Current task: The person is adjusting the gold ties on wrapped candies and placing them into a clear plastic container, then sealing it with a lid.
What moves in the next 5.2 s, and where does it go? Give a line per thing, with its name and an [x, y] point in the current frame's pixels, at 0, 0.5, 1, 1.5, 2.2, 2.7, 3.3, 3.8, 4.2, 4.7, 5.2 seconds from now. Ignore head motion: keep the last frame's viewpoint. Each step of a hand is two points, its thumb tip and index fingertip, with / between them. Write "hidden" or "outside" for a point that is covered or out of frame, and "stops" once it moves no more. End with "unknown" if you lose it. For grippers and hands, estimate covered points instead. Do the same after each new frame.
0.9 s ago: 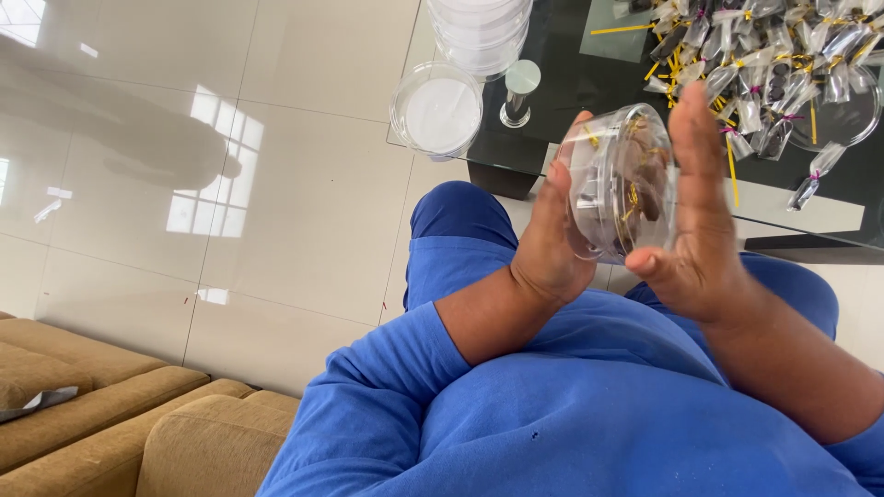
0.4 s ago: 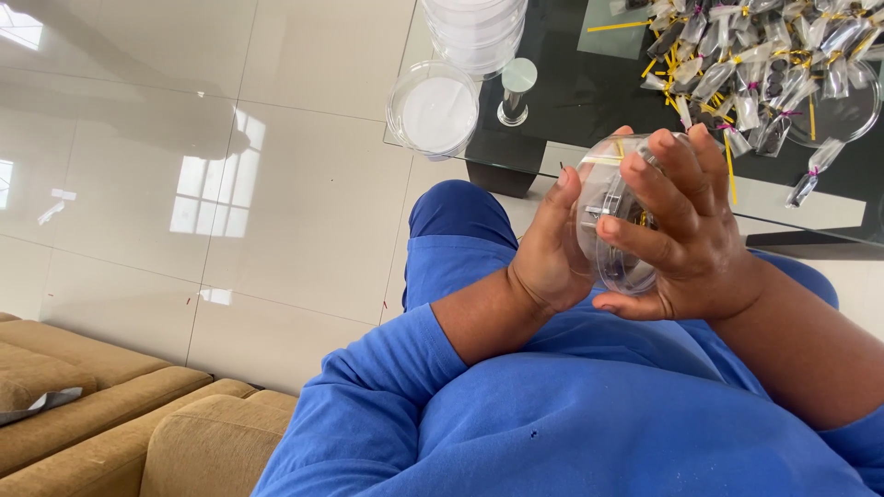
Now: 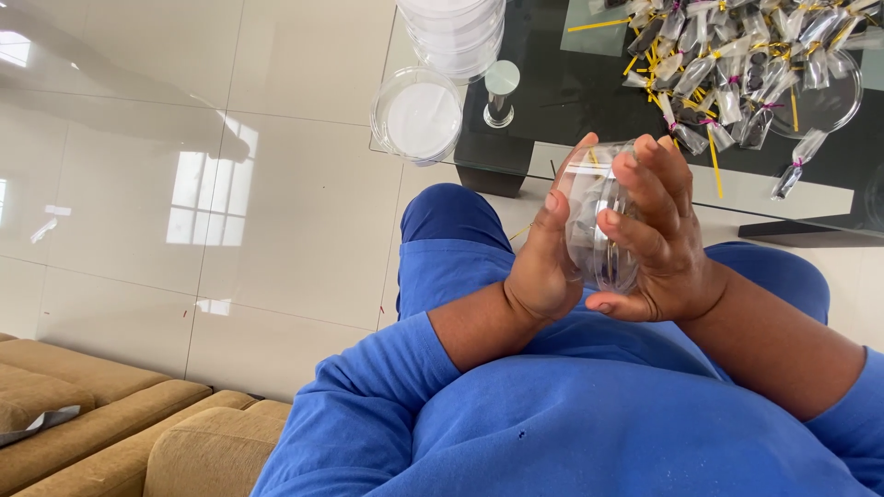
round clear plastic lidded container of wrapped candies: [602, 217] [587, 200] [587, 206] [582, 207] [584, 203] [577, 218] [586, 211] [585, 221] [587, 211] [584, 222] [579, 215]
left hand: [553, 192]/[594, 141] [533, 150]/[588, 142] [533, 160]/[587, 142] [538, 176]/[575, 151] [518, 159]/[604, 146] [517, 177]/[592, 161] [521, 198]/[562, 141] [524, 181]/[597, 159] [539, 220]/[565, 139] [528, 169]/[608, 171] [519, 187]/[593, 163]
right hand: [596, 308]/[601, 219] [583, 301]/[589, 170] [573, 297]/[582, 187] [574, 269]/[594, 163] [563, 275]/[594, 153] [559, 298]/[566, 181] [567, 279]/[596, 158] [563, 300]/[577, 193] [575, 289]/[613, 162] [565, 289]/[573, 191] [560, 282]/[588, 174]

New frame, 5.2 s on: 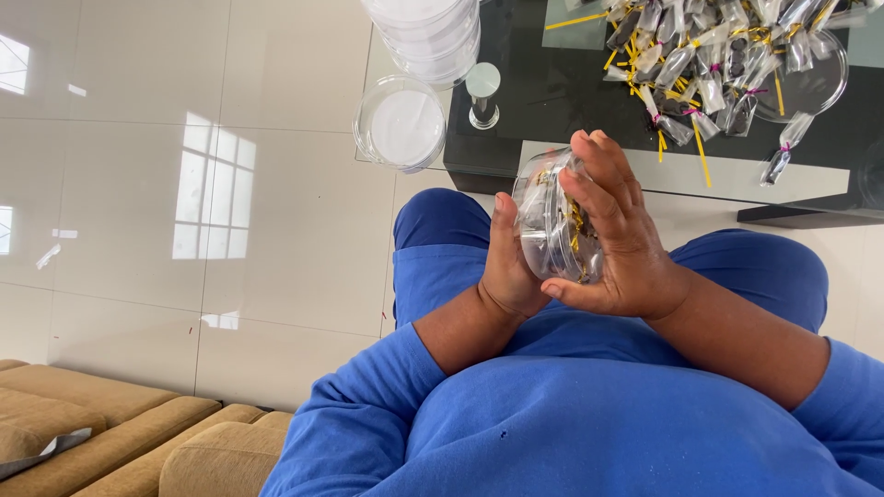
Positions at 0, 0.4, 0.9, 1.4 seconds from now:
left hand: [499, 193]/[572, 164] [517, 175]/[580, 166] [511, 200]/[543, 150] [491, 170]/[568, 157]
right hand: [545, 286]/[563, 178] [548, 295]/[551, 187] [545, 285]/[559, 180] [621, 206]/[649, 114]

